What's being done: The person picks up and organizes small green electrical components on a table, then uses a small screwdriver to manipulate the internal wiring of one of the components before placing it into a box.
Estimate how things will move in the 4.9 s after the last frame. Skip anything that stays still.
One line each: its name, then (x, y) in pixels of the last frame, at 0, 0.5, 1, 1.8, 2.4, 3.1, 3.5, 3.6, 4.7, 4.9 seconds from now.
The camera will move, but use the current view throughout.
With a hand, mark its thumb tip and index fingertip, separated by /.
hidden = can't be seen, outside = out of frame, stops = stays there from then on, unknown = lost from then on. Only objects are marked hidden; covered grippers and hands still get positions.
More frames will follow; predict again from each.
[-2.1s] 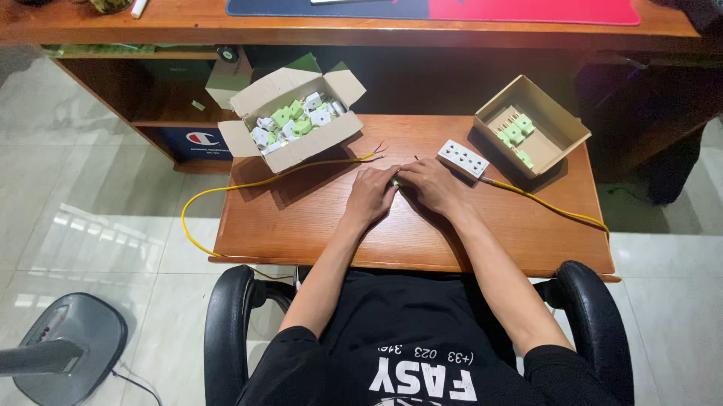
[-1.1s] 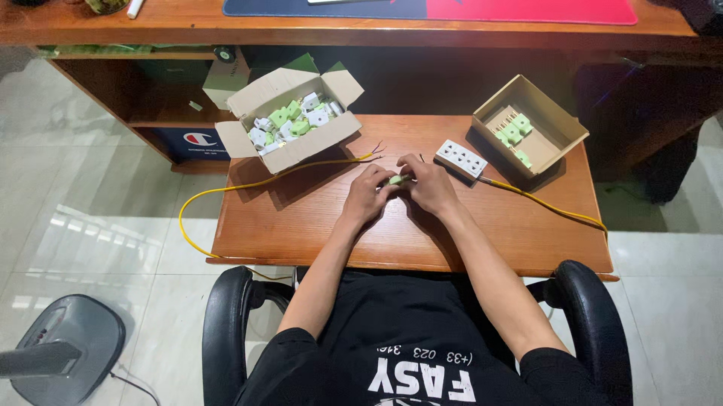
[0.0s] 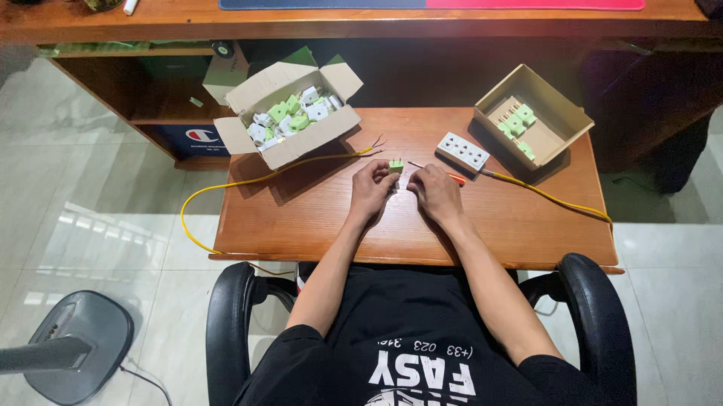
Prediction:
green two-pin plug: (395, 167) (397, 166) (399, 167) (412, 174) (413, 177) (416, 178) (420, 177) stops
left hand: (398, 174)/(392, 163) (399, 175)/(393, 165) (401, 176)/(395, 166) (417, 183)/(410, 174) (417, 189)/(413, 177) (418, 191)/(414, 179) (418, 189)/(417, 171) (413, 179)/(409, 170) (386, 164)/(392, 160) (385, 165)/(390, 161)
right hand: (407, 186)/(412, 182) (404, 185)/(413, 181) (413, 188)/(417, 185) (416, 179)/(421, 168) (413, 183)/(420, 170) (414, 183)/(423, 165) (419, 181)/(422, 170) (426, 178)/(427, 167) (422, 183)/(423, 173) (420, 184)/(422, 174)

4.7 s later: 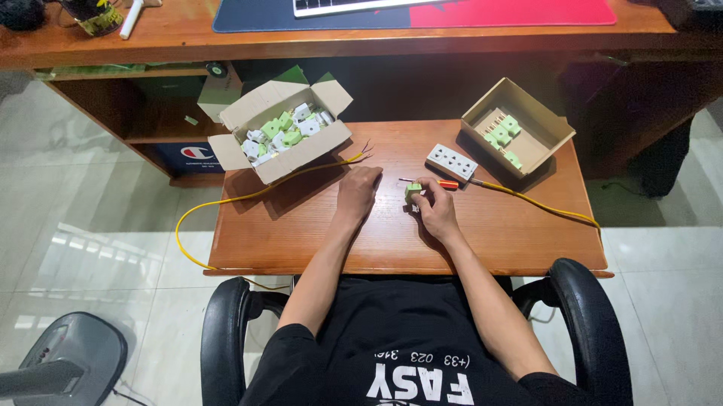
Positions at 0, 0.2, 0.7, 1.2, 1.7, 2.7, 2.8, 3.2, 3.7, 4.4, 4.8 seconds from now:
green two-pin plug: (413, 191) (412, 190) (412, 191) (411, 190) (410, 190) (409, 189) (404, 187) (378, 177) (379, 178) (382, 180) (385, 182)
small red and yellow screwdriver: (433, 183) (433, 183) (433, 183) (433, 183) (433, 183) (433, 183) (433, 183) (425, 190) (416, 198) stops
left hand: (377, 176)/(382, 172) (376, 177)/(380, 173) (383, 175)/(380, 176) (398, 181)/(393, 187) (405, 180)/(406, 184) (411, 199)/(409, 185) (406, 196)/(405, 184) (378, 181)/(379, 175) (378, 182)/(376, 176) (384, 190)/(378, 181) (387, 192)/(382, 184)
right hand: (412, 194)/(412, 184) (410, 194)/(411, 185) (409, 196)/(411, 186) (411, 194)/(411, 184) (411, 194)/(411, 183) (407, 193)/(411, 180) (405, 192)/(407, 181) (419, 192)/(415, 179) (420, 199)/(413, 198) (414, 205)/(404, 198) (420, 202)/(413, 202)

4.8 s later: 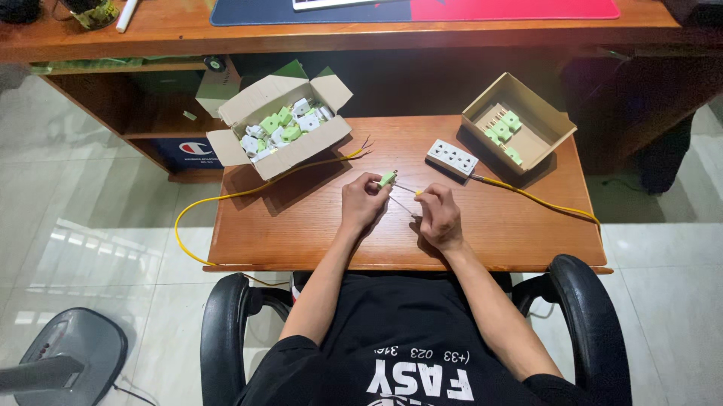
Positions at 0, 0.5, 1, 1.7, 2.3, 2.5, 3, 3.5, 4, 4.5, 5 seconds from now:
right hand: (422, 198)/(415, 198) (415, 198)/(421, 196) (417, 198)/(421, 195) (415, 196)/(426, 192) (415, 194)/(428, 194) (415, 194)/(429, 189) (417, 193)/(430, 189) (418, 194)/(430, 188) (417, 191)/(430, 190) (417, 192)/(430, 184) (416, 193)/(428, 192)

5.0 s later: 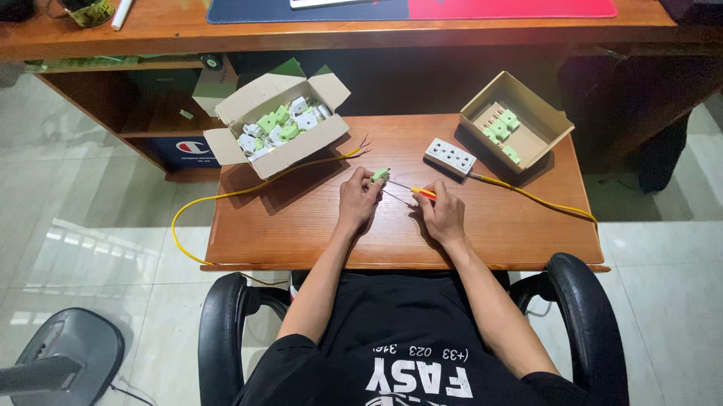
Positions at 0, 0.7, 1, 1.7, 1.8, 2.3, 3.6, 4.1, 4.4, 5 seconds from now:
green two-pin plug: (380, 175) (381, 174) (381, 175) (381, 173) (377, 172) (370, 169) (394, 177) (446, 122) (511, 97) hidden
small red and yellow screwdriver: (413, 188) (413, 190) (413, 191) (412, 192) (417, 188) (399, 164) stops
left hand: (380, 182)/(376, 176) (381, 182)/(376, 176) (381, 183)/(376, 176) (379, 182)/(374, 175) (376, 178)/(374, 172) (370, 174)/(368, 170) (389, 194)/(386, 178) (399, 192)/(391, 173) stops
right hand: (413, 192)/(425, 191) (412, 194)/(425, 191) (413, 192)/(424, 191) (411, 196)/(419, 190) (421, 194)/(420, 186) (395, 176)/(394, 167) (385, 186)/(395, 177) (441, 137)/(446, 114) (504, 110)/(516, 93) (529, 137)/(531, 136)

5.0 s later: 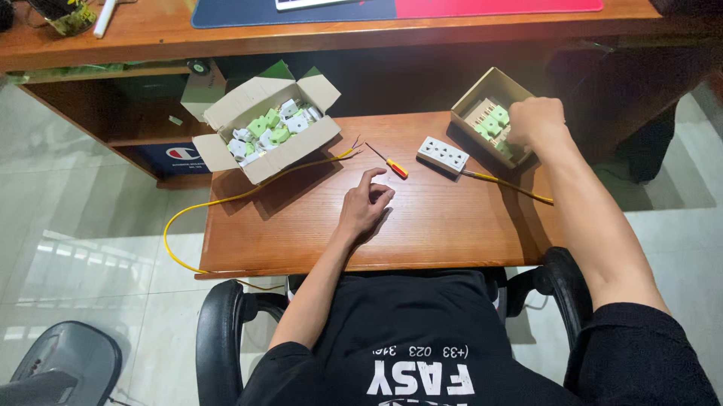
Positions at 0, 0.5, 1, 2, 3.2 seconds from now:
left hand: (391, 193)/(385, 172) (391, 192)/(384, 170) (391, 193)/(389, 177) (254, 127)/(259, 127) (370, 167)/(357, 146)
right hand: (520, 132)/(522, 131) (521, 130)/(520, 129) (503, 127)/(511, 121) (385, 193)/(382, 175) (389, 193)/(388, 177)

